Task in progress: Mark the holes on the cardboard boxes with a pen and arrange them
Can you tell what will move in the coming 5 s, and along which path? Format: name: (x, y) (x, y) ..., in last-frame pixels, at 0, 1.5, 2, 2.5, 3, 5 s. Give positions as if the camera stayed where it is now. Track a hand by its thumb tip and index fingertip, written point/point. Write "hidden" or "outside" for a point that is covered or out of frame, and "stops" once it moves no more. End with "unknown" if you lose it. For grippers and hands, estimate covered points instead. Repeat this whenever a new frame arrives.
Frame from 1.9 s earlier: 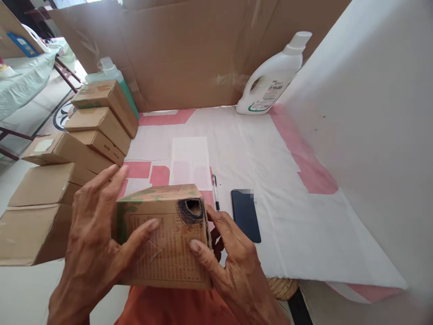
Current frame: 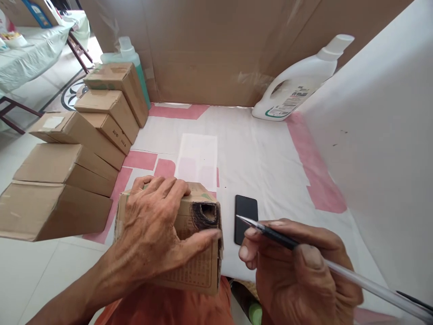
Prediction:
green-printed cardboard box: (177, 239) (175, 235) (176, 238) (175, 238) (169, 233) (172, 214)
pen: (332, 266) (225, 192) (223, 208) stops
black smartphone: (246, 218) (246, 218) (251, 220) (258, 228) hidden (249, 214)
left hand: (211, 223)/(189, 203) (208, 232)/(189, 193) (210, 231)/(188, 195) (211, 234)/(189, 197) (205, 228)/(189, 198) (207, 195)/(190, 175)
right hand: (293, 237)/(273, 226) (210, 209)/(214, 212) (241, 224)/(259, 225) (245, 222)/(238, 215) (336, 244)/(233, 256) (256, 202)/(261, 222)

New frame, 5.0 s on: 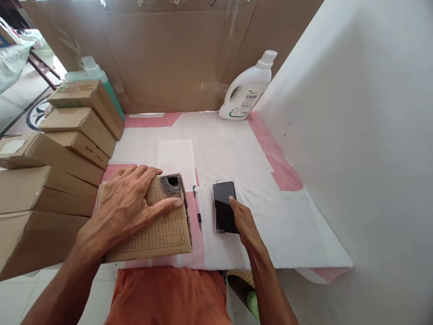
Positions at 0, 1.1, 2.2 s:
green-printed cardboard box: (149, 219) (157, 191) (153, 152)
right hand: (229, 194)/(237, 211) (170, 217)/(175, 196) (166, 169)/(171, 152)

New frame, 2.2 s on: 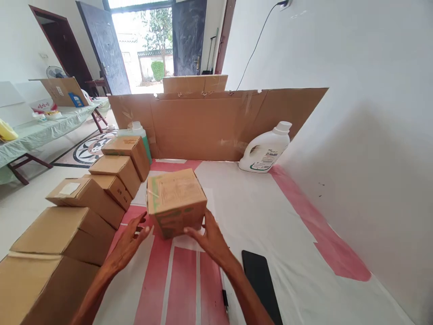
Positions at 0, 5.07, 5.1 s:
green-printed cardboard box: (176, 202) (296, 172) (296, 172)
left hand: (149, 225)/(151, 219) outside outside
right hand: (188, 223)/(193, 203) (93, 318)/(110, 270) (83, 324)/(106, 266)

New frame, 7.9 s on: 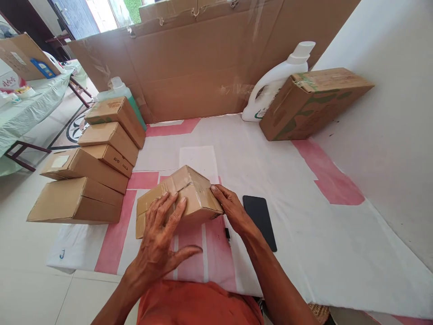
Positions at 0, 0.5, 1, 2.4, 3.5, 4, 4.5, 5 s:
pen: (227, 232) (227, 232) (227, 232) (227, 232) (213, 207) (204, 207) (220, 199) (211, 211)
plain taped cardboard box: (180, 201) (173, 205) (194, 231) (189, 249) (187, 252) stops
left hand: (198, 238)/(187, 200) (150, 187)/(155, 183) (171, 210)/(166, 201) (196, 206)/(193, 195) (209, 241)/(191, 196) (210, 246)/(191, 197) (206, 240)/(191, 195) (205, 239)/(192, 196)
right hand: (212, 184)/(206, 193) (208, 183)/(204, 170) (216, 191)/(203, 186) (229, 232)/(234, 231) (203, 204)/(200, 205) (211, 206)/(213, 212) (222, 214)/(225, 213) (244, 217)/(254, 217)

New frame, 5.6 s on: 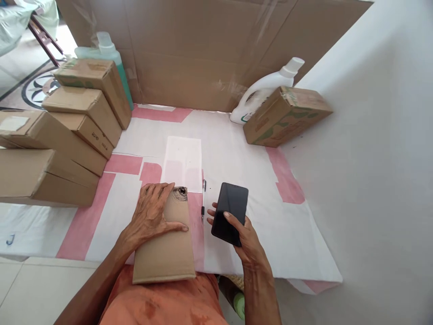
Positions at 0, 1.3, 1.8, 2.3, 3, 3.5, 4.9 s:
black smartphone: (230, 213) hidden (220, 213) stops
plain taped cardboard box: (166, 237) (164, 237) (162, 238) (160, 232) (185, 194) (278, 158) hidden
left hand: (185, 226)/(177, 185) (186, 229)/(175, 185) (142, 199)/(134, 175) (138, 239)/(137, 207) (160, 222)/(154, 198) (239, 176)/(238, 155) outside

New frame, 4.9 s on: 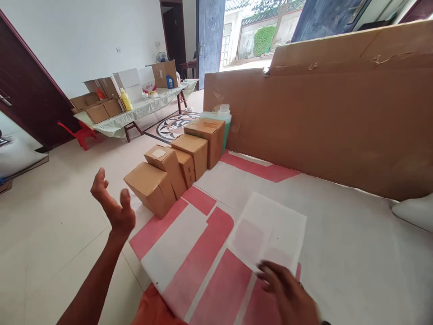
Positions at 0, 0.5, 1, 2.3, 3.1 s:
small plain cardboard box: (150, 189) (190, 205) (247, 237) (248, 297) (255, 292)
left hand: (129, 190)/(108, 173) (155, 233)/(161, 218) (209, 266)/(212, 232) (247, 277)/(255, 242) (246, 226)/(250, 220)
right hand: (244, 259)/(239, 258) (187, 238)/(195, 220) (273, 296)/(260, 272) outside (259, 228)/(249, 228)

